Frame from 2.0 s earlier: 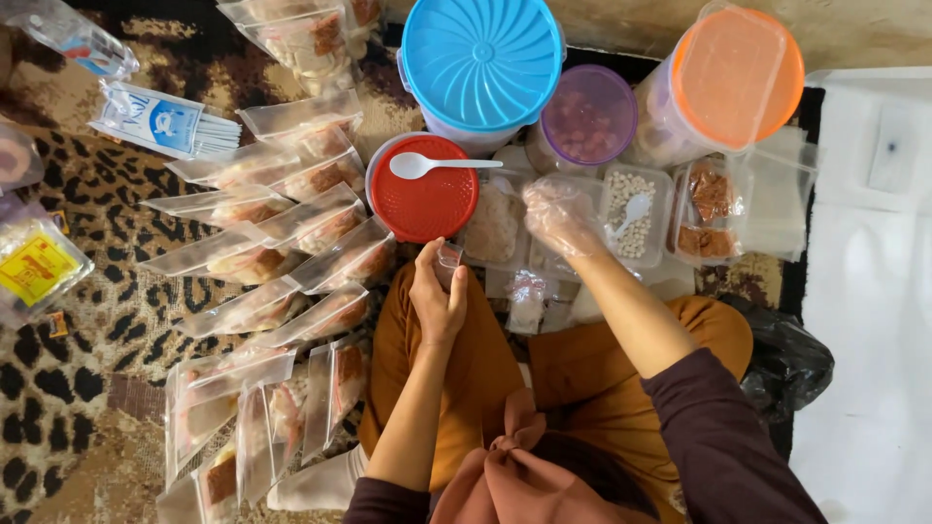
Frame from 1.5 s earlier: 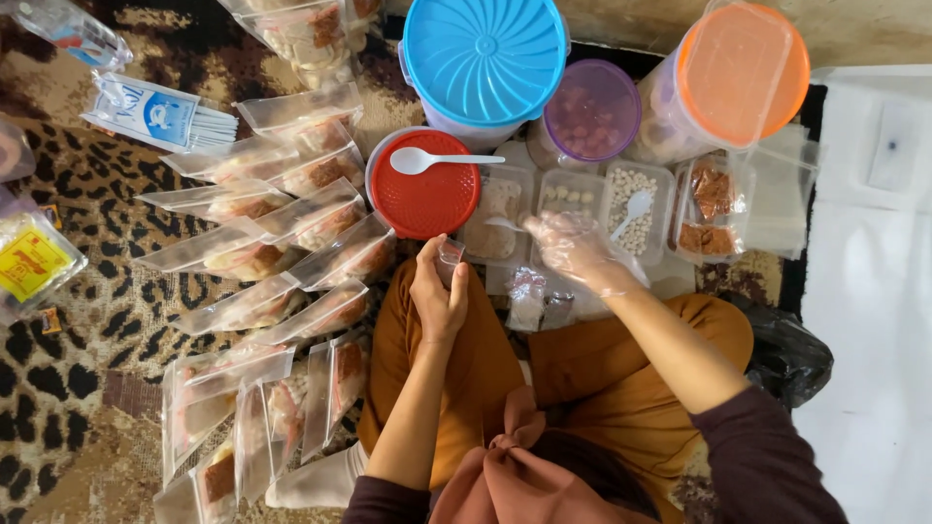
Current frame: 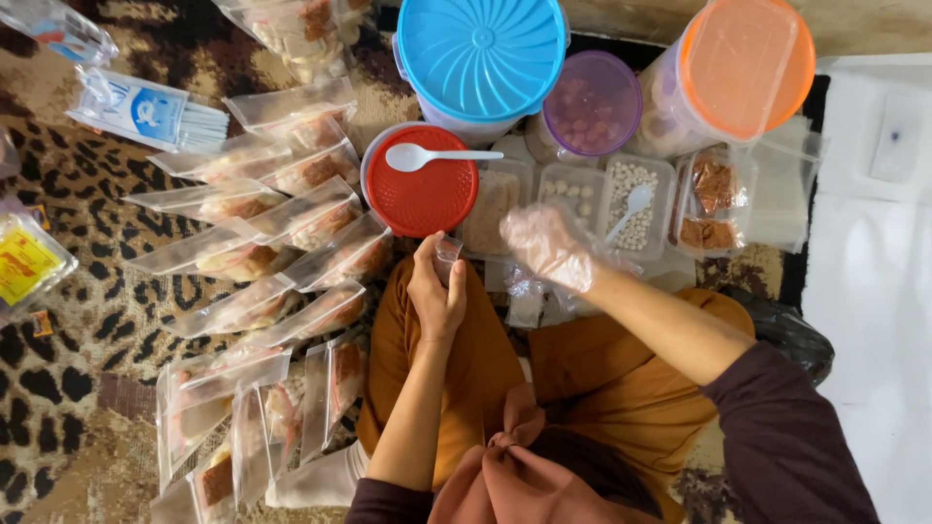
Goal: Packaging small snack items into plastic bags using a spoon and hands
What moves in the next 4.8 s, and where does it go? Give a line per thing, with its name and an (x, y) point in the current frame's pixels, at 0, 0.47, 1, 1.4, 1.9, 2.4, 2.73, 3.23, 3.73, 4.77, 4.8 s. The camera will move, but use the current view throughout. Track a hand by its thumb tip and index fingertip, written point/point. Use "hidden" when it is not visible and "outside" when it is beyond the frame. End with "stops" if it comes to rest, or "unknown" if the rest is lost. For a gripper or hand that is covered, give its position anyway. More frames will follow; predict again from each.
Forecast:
white plastic spoon: (517, 230) (522, 217) (514, 216) (507, 214) (500, 213) (505, 208) (508, 203) (500, 228) (499, 193) (505, 215) (503, 224)
right hand: (536, 217)/(533, 220) (516, 219)/(525, 218) (516, 239)/(519, 241) (524, 238)/(526, 239) (517, 231)/(519, 238) (514, 222)/(516, 215) (527, 218)/(521, 212) (523, 238)/(512, 244) (511, 205)/(514, 217) (503, 231)/(485, 225) (507, 235)/(492, 228)

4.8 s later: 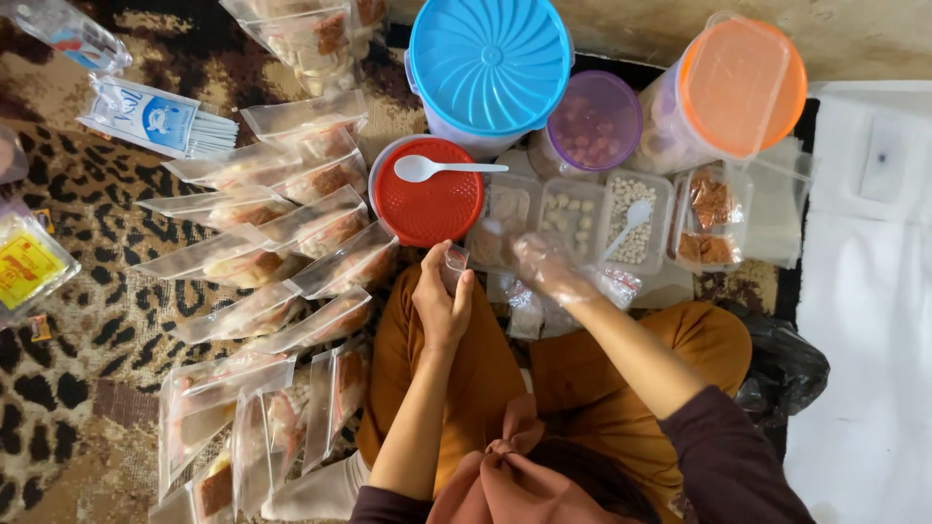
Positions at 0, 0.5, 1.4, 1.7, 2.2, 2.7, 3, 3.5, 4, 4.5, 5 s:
white plastic spoon: (508, 234) (514, 244) (507, 211) (520, 198) (516, 210) (511, 225) (508, 236) (517, 236) (513, 239) (508, 230) (523, 218)
right hand: (512, 245)/(497, 238) (510, 241)/(516, 244) (510, 231)/(513, 231) (537, 220)/(540, 223) (522, 200)/(531, 205) (522, 210)/(525, 213) (518, 221)/(521, 228) (532, 234)/(531, 235) (519, 237)/(521, 242) (517, 228)/(515, 228) (526, 241)/(521, 233)

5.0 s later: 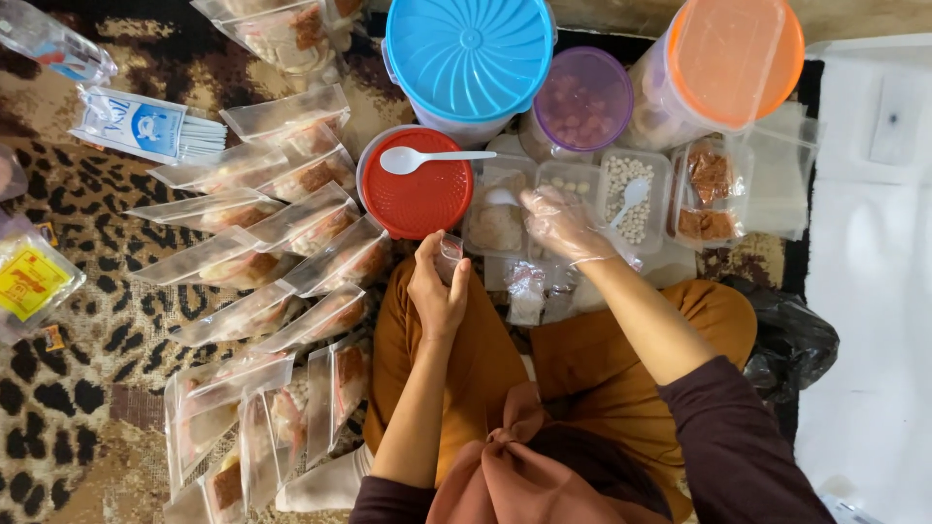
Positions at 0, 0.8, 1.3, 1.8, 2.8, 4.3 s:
white plastic spoon: (517, 202) (526, 220) (533, 203) (557, 207) (546, 220) (493, 251)
left hand: (467, 259)/(438, 231) (477, 259)/(440, 233) (477, 258)/(445, 235) (483, 261)/(452, 235) stops
right hand: (520, 226)/(516, 218) (535, 228)/(533, 222) (543, 202)/(542, 192) (575, 199)/(572, 200) (559, 212)/(549, 207) (496, 243)/(496, 242)

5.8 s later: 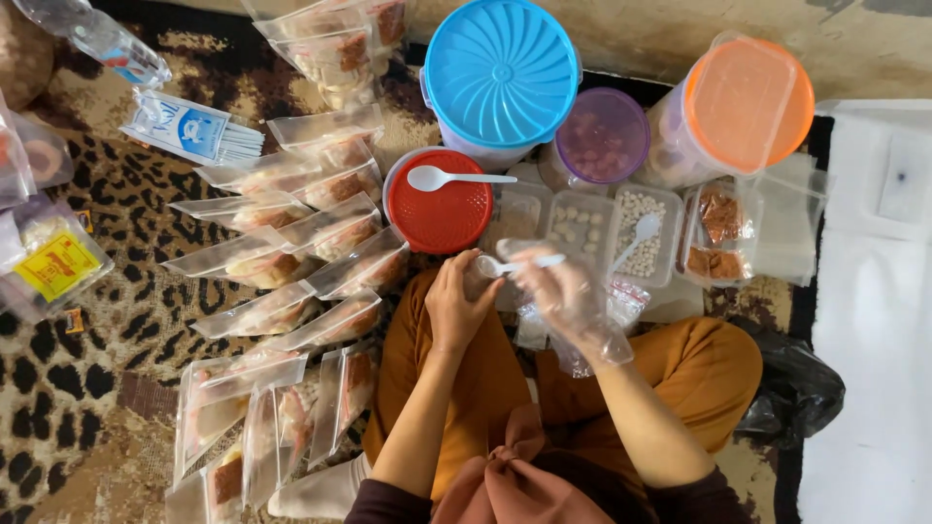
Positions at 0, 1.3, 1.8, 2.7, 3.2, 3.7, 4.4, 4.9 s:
small clear zip bag: (482, 274) (485, 271) (482, 275) (484, 272) (487, 273) (486, 274) (518, 250) (521, 261)
white plastic spoon: (518, 265) (573, 236) (513, 269) (553, 232) (562, 243) (561, 238) (520, 226) (520, 226)
left hand: (503, 278)/(475, 250) (503, 277)/(478, 251) (504, 279)/(476, 251) (503, 279)/(477, 250) (507, 279)/(480, 251) (505, 281)/(481, 248) (531, 254)/(516, 240) (526, 254)/(516, 250)
right hand: (524, 258)/(522, 253) (591, 226)/(586, 229) (521, 266)/(515, 264) (568, 223)/(565, 222) (579, 231)/(570, 231) (570, 240)/(565, 231) (552, 257)/(566, 261) (542, 262)/(547, 250)

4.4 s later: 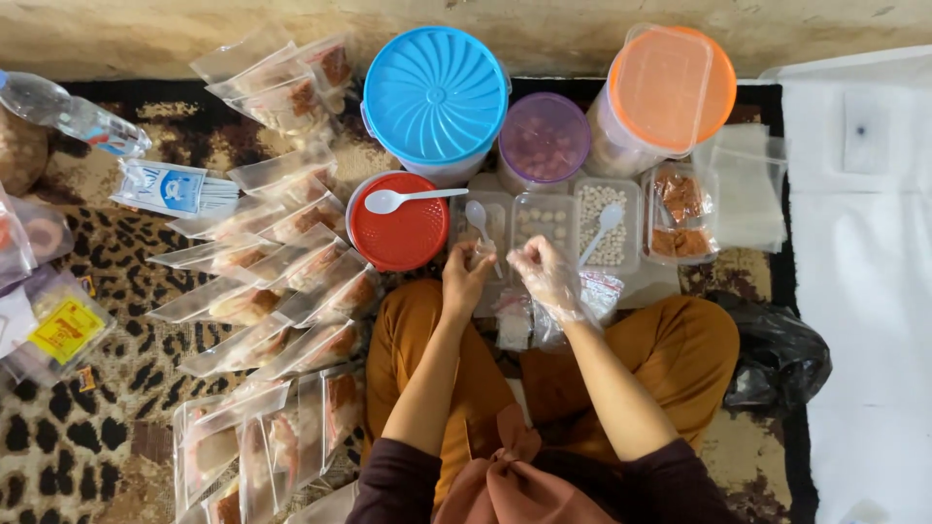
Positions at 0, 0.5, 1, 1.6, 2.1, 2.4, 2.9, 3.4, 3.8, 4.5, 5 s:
small clear zip bag: (482, 255) (482, 263) (487, 260) (487, 261) (483, 260) (478, 256) (484, 268) (433, 293) (407, 292) (407, 284) (409, 284)
clear rectangular plastic lid: (667, 87) (667, 87) (667, 87) (667, 87) (667, 87) (667, 87) (667, 87) (667, 87) (671, 91) (476, 235) (480, 234)
left hand: (494, 256)/(479, 245) (490, 257)/(481, 255) (499, 258)/(490, 254) (478, 252)/(477, 248) (478, 250)/(478, 249) (466, 249)/(473, 246) (495, 272)/(484, 248) (414, 279)/(433, 258) (391, 278)/(398, 260) (403, 278)/(400, 253) (405, 279)/(403, 253)
right hand: (510, 256)/(525, 258) (495, 262)/(501, 250) (500, 253)/(505, 234) (498, 245)/(505, 239) (503, 256)/(509, 238) (486, 272)/(496, 262) (497, 292)/(499, 283) (569, 271)/(571, 264) (685, 139)/(702, 153) (501, 265)/(499, 256) (490, 286)/(488, 266)

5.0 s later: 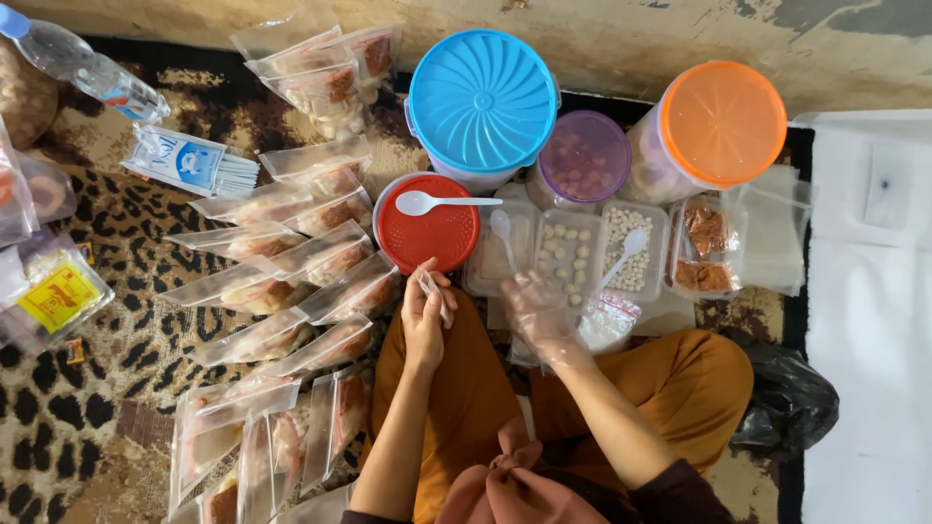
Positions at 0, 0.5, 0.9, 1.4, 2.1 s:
small clear zip bag: (435, 295) (434, 296) (465, 289) (512, 290) (510, 287)
left hand: (434, 290)/(432, 262) (436, 291)/(431, 262) (487, 296)/(465, 267) (510, 285)/(508, 284) (523, 290)/(509, 268)
right hand: (507, 301)/(506, 280) (490, 291)/(485, 290) (498, 295)/(500, 287) (525, 278)/(540, 271) (518, 308)/(516, 291)

